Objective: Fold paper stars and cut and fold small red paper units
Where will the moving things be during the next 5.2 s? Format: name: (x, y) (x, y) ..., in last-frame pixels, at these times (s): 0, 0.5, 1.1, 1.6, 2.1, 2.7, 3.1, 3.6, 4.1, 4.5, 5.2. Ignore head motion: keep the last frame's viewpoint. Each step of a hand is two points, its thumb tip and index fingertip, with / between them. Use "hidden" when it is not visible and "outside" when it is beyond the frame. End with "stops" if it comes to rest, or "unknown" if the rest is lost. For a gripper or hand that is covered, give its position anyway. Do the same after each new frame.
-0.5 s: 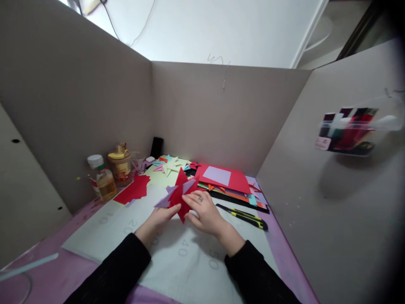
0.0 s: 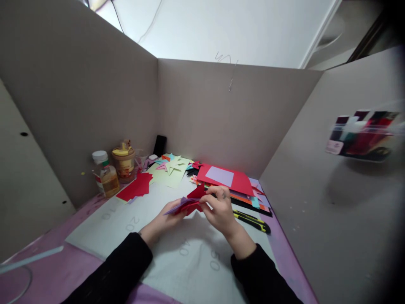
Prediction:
left hand: (190, 210)/(192, 210) (191, 208)/(194, 207) (191, 209)/(194, 206) (190, 208)/(193, 202) (189, 208)/(193, 200) (192, 208)/(193, 210) (192, 208)/(195, 208) (190, 208)/(195, 201) (192, 207)/(196, 205) (194, 209)/(198, 205) (194, 212)/(199, 211)
right hand: (203, 200)/(201, 202) (201, 204)/(196, 206) (199, 202)/(197, 204) (201, 204)/(195, 208) (202, 204)/(195, 207) (201, 206)/(196, 210) (202, 198)/(203, 196) (197, 203)/(193, 199) (197, 203)/(194, 202) (196, 206)/(194, 205) (198, 205)/(192, 206)

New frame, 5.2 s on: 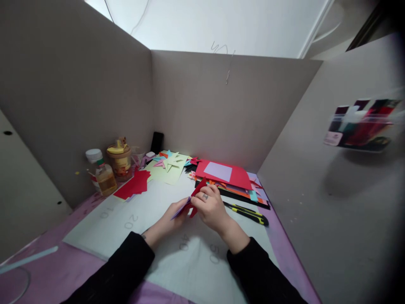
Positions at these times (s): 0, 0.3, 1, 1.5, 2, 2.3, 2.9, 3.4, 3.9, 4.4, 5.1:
red and lilac paper star: (192, 200) (191, 199) (180, 188) (181, 190) (189, 194) stops
left hand: (193, 208)/(197, 207) (192, 206)/(197, 200) (177, 199)/(184, 189) (180, 200)/(184, 191) (186, 204)/(190, 195) (186, 206)/(192, 197) (186, 204)/(191, 194) stops
right hand: (196, 201)/(190, 202) (198, 196)/(196, 196) (185, 207)/(182, 190) (188, 213)/(181, 194) (197, 196)/(195, 188) (197, 198)/(194, 201) (199, 202)/(193, 203) (197, 199)/(194, 199) (197, 195)/(196, 195) (194, 199)/(192, 196) (192, 200)/(192, 192)

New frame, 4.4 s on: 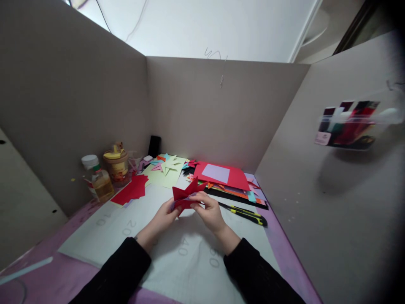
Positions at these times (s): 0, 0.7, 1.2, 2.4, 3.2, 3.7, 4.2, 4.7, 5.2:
red and lilac paper star: (187, 196) (189, 197) (188, 197) (189, 198) (194, 206) (186, 193) (186, 194) (186, 195) (190, 197)
left hand: (185, 206)/(188, 198) (186, 206)/(189, 199) (186, 207)/(191, 199) (188, 210)/(193, 203) (189, 214)/(193, 201) (180, 205)/(181, 204) (183, 205)/(184, 198) (184, 205)/(185, 199) (185, 208)/(189, 204)
right hand: (192, 202)/(190, 200) (190, 203)/(190, 195) (193, 202)/(194, 198) (196, 199)/(193, 199) (199, 192)/(200, 190) (190, 201)/(190, 199) (190, 203)/(191, 197) (189, 206)/(189, 206) (192, 203)/(194, 200)

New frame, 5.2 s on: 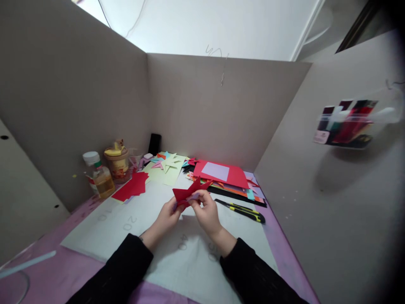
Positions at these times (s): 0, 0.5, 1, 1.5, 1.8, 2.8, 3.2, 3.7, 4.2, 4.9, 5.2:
left hand: (185, 205)/(189, 200) (186, 206)/(189, 198) (183, 206)/(186, 203) (187, 207)/(191, 200) (184, 200)/(184, 192) (185, 201)/(185, 199) (184, 201)/(186, 197) (179, 209)/(184, 207) (184, 212)/(190, 201) (184, 200)/(184, 193) (184, 200)/(184, 193)
right hand: (191, 200)/(193, 196) (192, 197)/(190, 194) (187, 205)/(183, 205) (191, 203)/(185, 201) (201, 192)/(201, 185) (189, 204)/(182, 190) (190, 200)/(185, 188) (200, 193)/(201, 189) (200, 192)/(201, 189) (205, 186)/(204, 182) (201, 188)/(201, 191)

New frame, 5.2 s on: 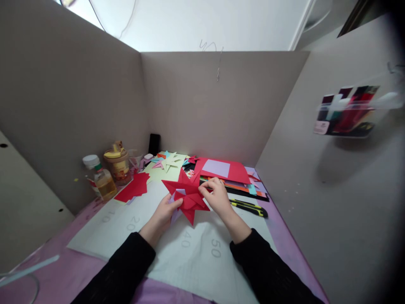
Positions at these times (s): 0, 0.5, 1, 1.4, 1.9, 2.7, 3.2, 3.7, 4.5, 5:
right hand: (201, 186)/(201, 189) (194, 200)/(189, 200) (194, 194)/(192, 196) (191, 198)/(193, 189) (193, 199)/(191, 193) (192, 201)/(186, 200) (197, 190)/(204, 187) (193, 194)/(193, 193) (195, 194)/(189, 192) (193, 196)/(190, 192)

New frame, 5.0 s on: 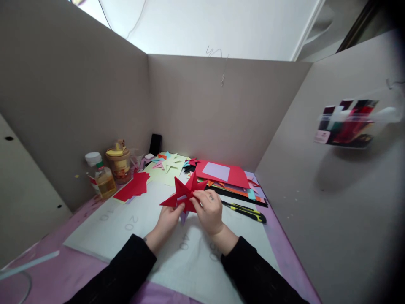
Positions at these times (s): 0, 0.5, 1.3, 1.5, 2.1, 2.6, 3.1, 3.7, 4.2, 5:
red and lilac paper star: (186, 195) (188, 198) (185, 198) (185, 197) (184, 194) (192, 202) (186, 194) (184, 193) (185, 192) (186, 195)
left hand: (186, 202)/(187, 199) (188, 204)/(188, 198) (187, 201)/(187, 196) (185, 200)/(185, 196) (183, 198)/(186, 194) (188, 207)/(195, 198) (186, 201)/(188, 196) (184, 199)/(187, 194) (185, 200)/(188, 196) (187, 201)/(189, 200)
right hand: (194, 198)/(191, 193) (198, 193)/(194, 194) (205, 185)/(215, 175) (207, 184)/(210, 181) (194, 192)/(207, 182) (201, 199)/(206, 177) (202, 191)/(200, 182) (197, 201)/(196, 202) (197, 200)/(197, 202) (196, 197)/(195, 193)

